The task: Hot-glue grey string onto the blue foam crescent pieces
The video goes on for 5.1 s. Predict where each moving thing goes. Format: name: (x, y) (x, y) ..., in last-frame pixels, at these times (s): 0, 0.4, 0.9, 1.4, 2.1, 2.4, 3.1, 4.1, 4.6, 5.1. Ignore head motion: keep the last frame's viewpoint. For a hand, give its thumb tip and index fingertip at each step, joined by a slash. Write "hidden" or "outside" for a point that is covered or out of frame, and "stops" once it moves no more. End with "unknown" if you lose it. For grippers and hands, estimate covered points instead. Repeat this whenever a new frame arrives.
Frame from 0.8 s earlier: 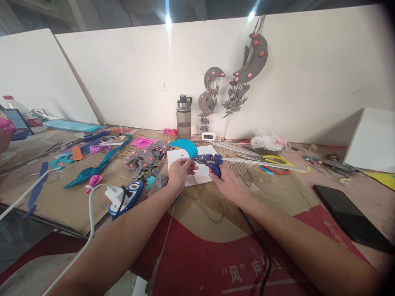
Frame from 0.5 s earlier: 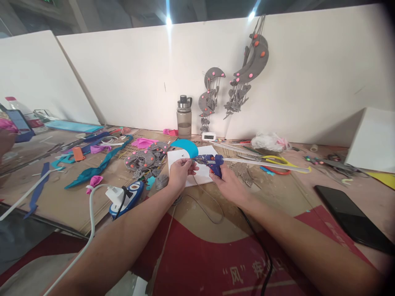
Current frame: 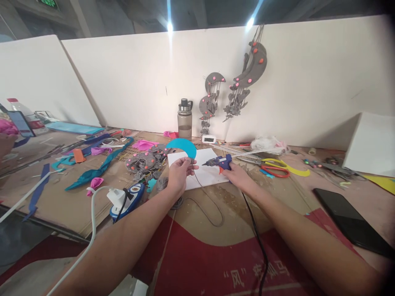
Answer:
blue foam crescent: (185, 145) (190, 144) (190, 143) (189, 143) (192, 144) (193, 143) (198, 143) (210, 150) stops
dark blue hot glue gun: (222, 163) (221, 166) (231, 172) stops
grey string: (203, 188) (204, 188) (206, 189) (212, 189) (213, 190) (213, 190) (216, 189) (219, 199) stops
left hand: (192, 158)/(192, 161) (196, 159)/(195, 161) (193, 159)/(193, 159) (195, 160)/(194, 160) (199, 161)/(196, 162) (200, 161)/(197, 163) (202, 164)/(199, 163) (201, 162)/(196, 164) (202, 162)/(199, 163) (202, 162)/(201, 163)
right hand: (223, 170)/(222, 170) (220, 166)/(223, 160) (197, 163)/(201, 159) (203, 160)/(203, 163) (203, 160)/(203, 163) (204, 161)/(205, 163) (208, 160)/(208, 161) (205, 162)/(204, 164) stops

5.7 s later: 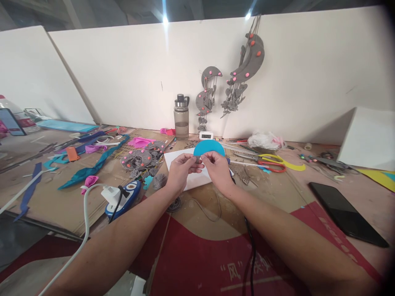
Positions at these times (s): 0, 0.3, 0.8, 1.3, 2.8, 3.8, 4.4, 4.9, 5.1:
blue foam crescent: (209, 146) (212, 148) (213, 148) (213, 148) (188, 143) (179, 142) (183, 147) (180, 147) (179, 146)
dark blue hot glue gun: (229, 164) (229, 164) (229, 164) (229, 164) (229, 164) (218, 161) (225, 142) (212, 154) (211, 157)
grey string: (217, 194) (217, 194) (217, 194) (216, 194) (215, 193) (207, 177) (202, 180) stops
right hand: (203, 156)/(202, 160) (202, 156)/(202, 160) (201, 157)/(202, 161) (201, 157)/(202, 161) (203, 158)/(203, 157) (213, 161)/(218, 158) (226, 157)/(225, 152) (211, 164)/(210, 157) (209, 166)/(208, 157)

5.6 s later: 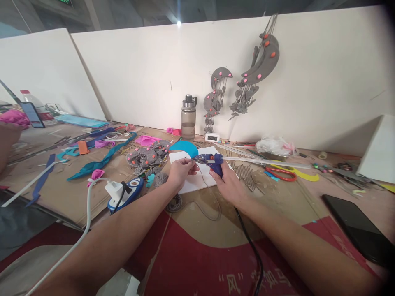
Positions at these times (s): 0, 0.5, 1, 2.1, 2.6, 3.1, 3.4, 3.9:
blue foam crescent: (186, 146) (184, 146) (181, 146) (188, 139) (189, 139) (191, 140) stops
dark blue hot glue gun: (214, 160) (214, 161) (219, 157) (227, 167) stops
grey string: (205, 183) (205, 182) (205, 181) (212, 186) (212, 186) (215, 184) (216, 182) (212, 184)
right hand: (213, 170)/(213, 159) (214, 170)/(213, 159) (218, 167)/(219, 158) (200, 155)/(202, 157) (204, 155)/(204, 158) stops

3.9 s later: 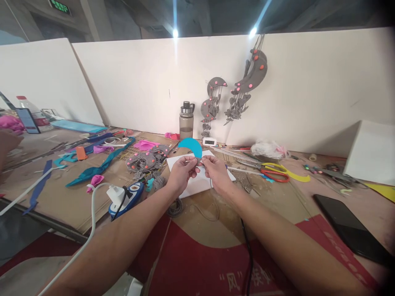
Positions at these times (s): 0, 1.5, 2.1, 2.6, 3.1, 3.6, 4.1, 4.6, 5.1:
blue foam crescent: (193, 145) (208, 151) (202, 152) stops
dark blue hot glue gun: (224, 169) (224, 169) (224, 169) (224, 169) (224, 169) (224, 169) (224, 169) (224, 169) (216, 173)
grey string: (211, 187) (213, 195) (202, 184) (202, 186) (203, 186) (203, 187) (201, 182) (200, 182) (204, 187)
right hand: (202, 160)/(201, 163) (202, 162)/(204, 164) (220, 159)/(221, 162) (217, 162)/(220, 161) (215, 166)/(218, 163) (212, 165)/(216, 165) (203, 182)/(202, 184) (203, 179)/(200, 177) (212, 167)/(218, 168)

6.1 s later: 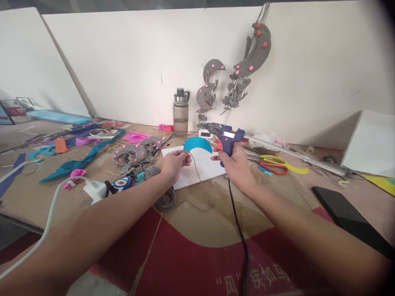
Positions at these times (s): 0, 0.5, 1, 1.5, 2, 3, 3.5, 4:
blue foam crescent: (197, 143) (198, 145) (199, 146) (199, 147) (195, 146) (193, 141) (222, 150) (223, 123)
dark blue hot glue gun: (226, 136) (207, 155) (208, 157) (208, 158) (209, 158) (218, 155) (233, 154) (249, 152)
grey string: (199, 175) (198, 176) (198, 178) (198, 179) (198, 178) (195, 176) (207, 184) (210, 176)
white paper sheet: (195, 166) (195, 166) (195, 166) (195, 166) (195, 166) (195, 166) (210, 171) (231, 177)
left hand: (190, 151)/(189, 156) (192, 153)/(190, 158) (191, 155)/(191, 159) (191, 157)/(191, 160) (190, 154)/(189, 158) (186, 150)/(186, 154) (211, 157)/(210, 161) (213, 136)/(210, 139)
right hand: (218, 150)/(219, 144) (206, 165)/(205, 163) (207, 166)/(207, 164) (207, 166)/(208, 164) (208, 166)/(208, 162) (215, 161)/(218, 160) unknown

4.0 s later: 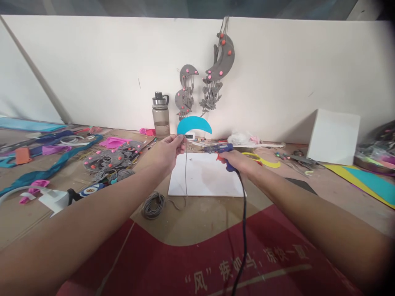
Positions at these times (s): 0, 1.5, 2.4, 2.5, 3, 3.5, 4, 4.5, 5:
blue foam crescent: (194, 123) (208, 148) (212, 150) (211, 151) (204, 159) (186, 141) (190, 144) (188, 147) (185, 148)
dark blue hot glue gun: (223, 150) hidden hidden hidden hidden hidden hidden hidden (201, 157)
grey string: (186, 175) (199, 187) (200, 187) (200, 187) (199, 187) (201, 185) (203, 187) stops
left hand: (186, 136)/(184, 140) (195, 158)/(196, 161) (194, 157)/(197, 164) (194, 157)/(196, 164) (200, 163)/(192, 159) (197, 158)/(192, 160) (200, 162)/(198, 164) (198, 161)/(199, 165) (193, 159)/(195, 162)
right hand: (216, 155)/(219, 163) (202, 157)/(200, 160) (200, 158)/(200, 162) (199, 158)/(199, 163) (199, 159)/(199, 164) (202, 158)/(202, 158) (202, 161)/(202, 163) (203, 160)/(202, 163) (203, 160)/(204, 160)

